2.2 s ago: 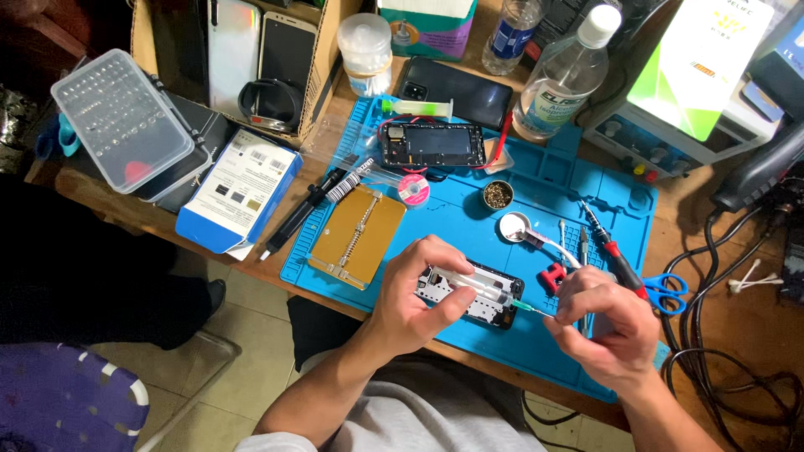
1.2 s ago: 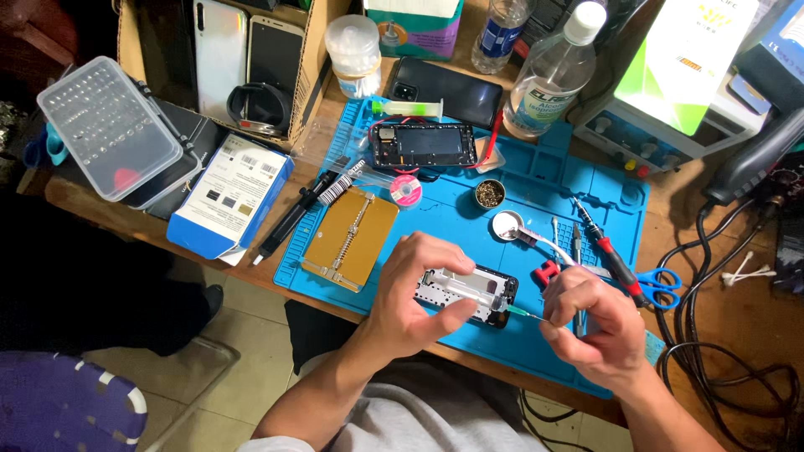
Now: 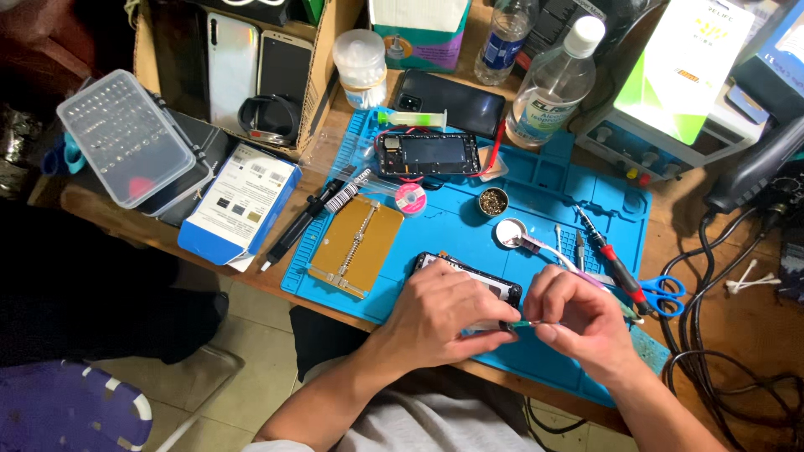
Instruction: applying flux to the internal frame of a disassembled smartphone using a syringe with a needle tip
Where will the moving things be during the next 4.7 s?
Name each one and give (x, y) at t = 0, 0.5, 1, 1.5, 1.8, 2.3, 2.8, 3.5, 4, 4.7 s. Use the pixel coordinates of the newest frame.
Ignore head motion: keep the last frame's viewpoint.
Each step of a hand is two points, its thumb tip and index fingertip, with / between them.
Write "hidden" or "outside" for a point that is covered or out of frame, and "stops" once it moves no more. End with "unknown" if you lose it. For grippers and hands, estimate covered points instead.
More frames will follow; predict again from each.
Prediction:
clear syringe with green needle tip: (490, 326) (506, 332) (503, 333) (503, 337) (504, 330) (525, 304) (520, 314) (511, 314) (503, 307) (492, 294)
left hand: (518, 329)/(516, 316) (544, 341)/(531, 313) (539, 336)/(532, 317) (542, 343)/(534, 323) (541, 339)/(536, 313) (533, 318)/(532, 291) (528, 315)/(534, 304) (521, 318)/(527, 305) (504, 315)/(502, 303) (492, 301)/(481, 290)
right hand: (536, 327)/(550, 325) (554, 321)/(569, 318) (554, 323)/(570, 317) (554, 340)/(570, 331) (554, 341)/(576, 335) (579, 335)/(599, 332) (568, 330)/(587, 327) (564, 324)/(571, 314) (566, 311)/(573, 307) (565, 300)/(572, 291)

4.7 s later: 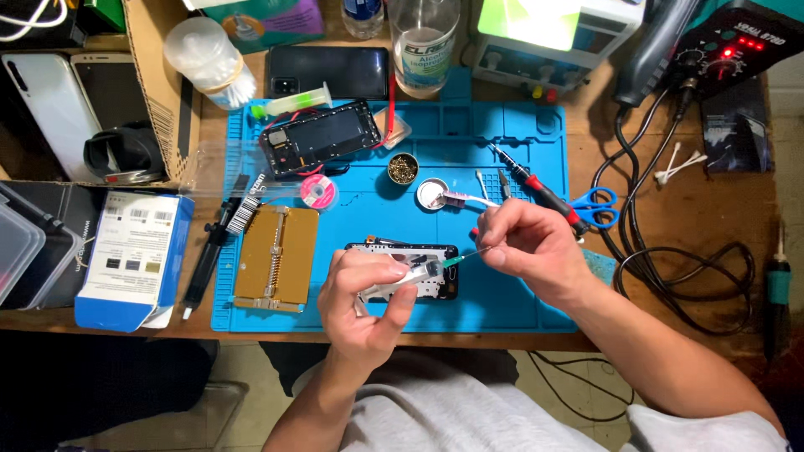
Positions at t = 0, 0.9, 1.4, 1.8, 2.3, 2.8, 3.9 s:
clear syringe with green needle tip: (411, 275) (426, 274) (434, 271) (430, 266) (434, 267) (431, 270) (421, 270)
left hand: (411, 283)/(396, 276) (427, 281)/(421, 281) (401, 302)/(418, 271) (415, 292)/(417, 262) (422, 281)/(419, 274) (423, 288)/(413, 273) (416, 284)/(406, 265)
right hand: (486, 256)/(491, 244) (473, 257)/(476, 252) (488, 251)/(493, 244) (489, 251)/(495, 244) (488, 249)/(492, 244) (493, 248)/(498, 239) (490, 258)/(489, 251)

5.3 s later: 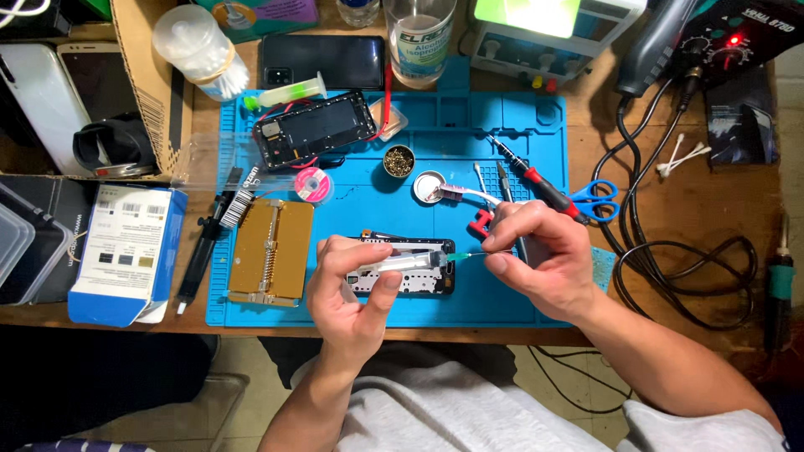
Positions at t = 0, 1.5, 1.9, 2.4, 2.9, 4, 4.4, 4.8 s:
left hand: (395, 275)/(386, 254) (383, 280)/(373, 265) (385, 281)/(374, 265) (395, 281)/(388, 264) (394, 280)/(388, 264) (376, 275)/(371, 259) stops
right hand: (484, 254)/(484, 244) (503, 242)/(494, 234) (497, 245)/(493, 236) (476, 251)/(479, 241) (477, 254)/(477, 250) (497, 240)/(489, 233) stops

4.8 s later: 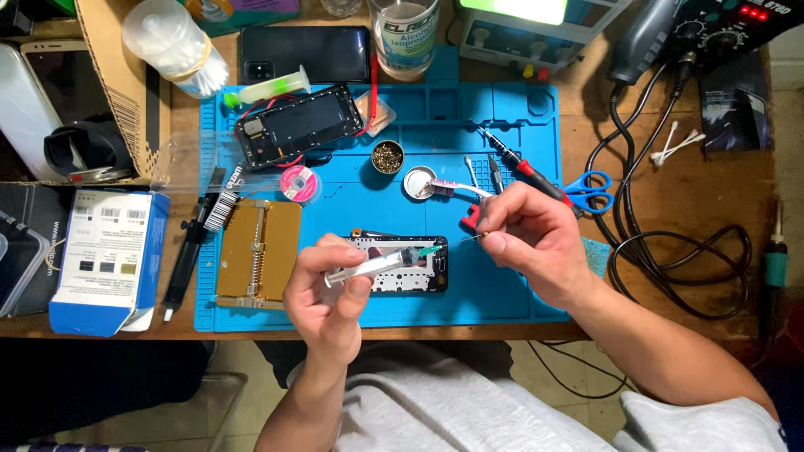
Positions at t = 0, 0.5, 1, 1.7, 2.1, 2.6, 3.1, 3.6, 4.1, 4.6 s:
clear syringe with green needle tip: (381, 264) (381, 264) (387, 264) (403, 266) stops
left hand: (365, 275)/(360, 261) (364, 275)/(361, 260) (369, 278)/(366, 261) (395, 276)/(396, 263) (398, 273)/(392, 261) (391, 272)/(389, 260) (394, 275)/(395, 262) (395, 277)/(396, 263) (406, 278)/(395, 266) (407, 276)/(392, 258)
right hand: (484, 238)/(483, 229) (482, 238)/(481, 231) (474, 246)/(474, 236) (461, 254)/(462, 249) (467, 260)/(472, 250) (473, 254)/(479, 247) (468, 261)/(474, 252) (469, 265)/(469, 253) (470, 260)/(473, 252) (466, 251)/(463, 249)

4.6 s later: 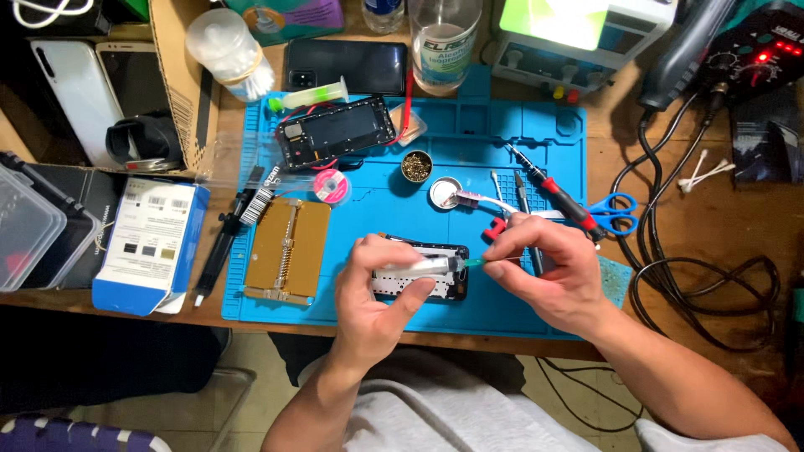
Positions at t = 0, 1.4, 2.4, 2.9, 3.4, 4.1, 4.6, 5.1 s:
left hand: (428, 277)/(416, 260) (422, 275)/(416, 268) (411, 278)/(410, 263) (415, 279)/(416, 264) (412, 279)/(411, 262) (392, 277)/(390, 260) (414, 278)/(409, 262) (399, 278)/(394, 262)
right hand: (487, 258)/(484, 256) (489, 257)/(486, 246) (486, 263)/(488, 258) (487, 263)/(489, 251) (485, 265)/(487, 258) (500, 267)/(506, 253) (482, 272)/(488, 263) (498, 266)/(503, 257)

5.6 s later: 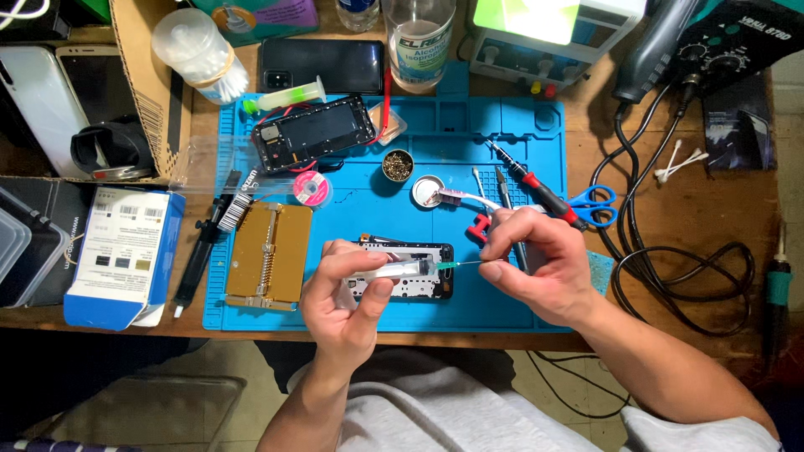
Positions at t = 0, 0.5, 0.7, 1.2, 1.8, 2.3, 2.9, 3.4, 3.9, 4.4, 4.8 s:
clear syringe with green needle tip: (398, 267) (401, 270) (402, 270) (412, 271) (413, 271) (415, 268) (414, 269) (412, 270) (403, 270) (414, 274) (415, 273)
left hand: (386, 280)/(381, 264) (389, 281)/(387, 262) (391, 280)/(389, 262) (401, 281)/(399, 262) (402, 284)/(400, 267) (410, 276)/(409, 270) (404, 281)/(407, 263) (401, 279)/(401, 263) (391, 281)/(390, 266) (402, 283)/(403, 270) (405, 284)/(406, 271)
right hand: (486, 265)/(490, 255) (474, 265)/(476, 258) (473, 269)/(475, 261) (470, 268)/(474, 264) (474, 266)/(475, 261) (472, 260)/(471, 260) (474, 261)/(475, 259) (471, 266)/(472, 264) (485, 263)/(490, 257) (472, 271)/(480, 266) (469, 267)/(473, 265)

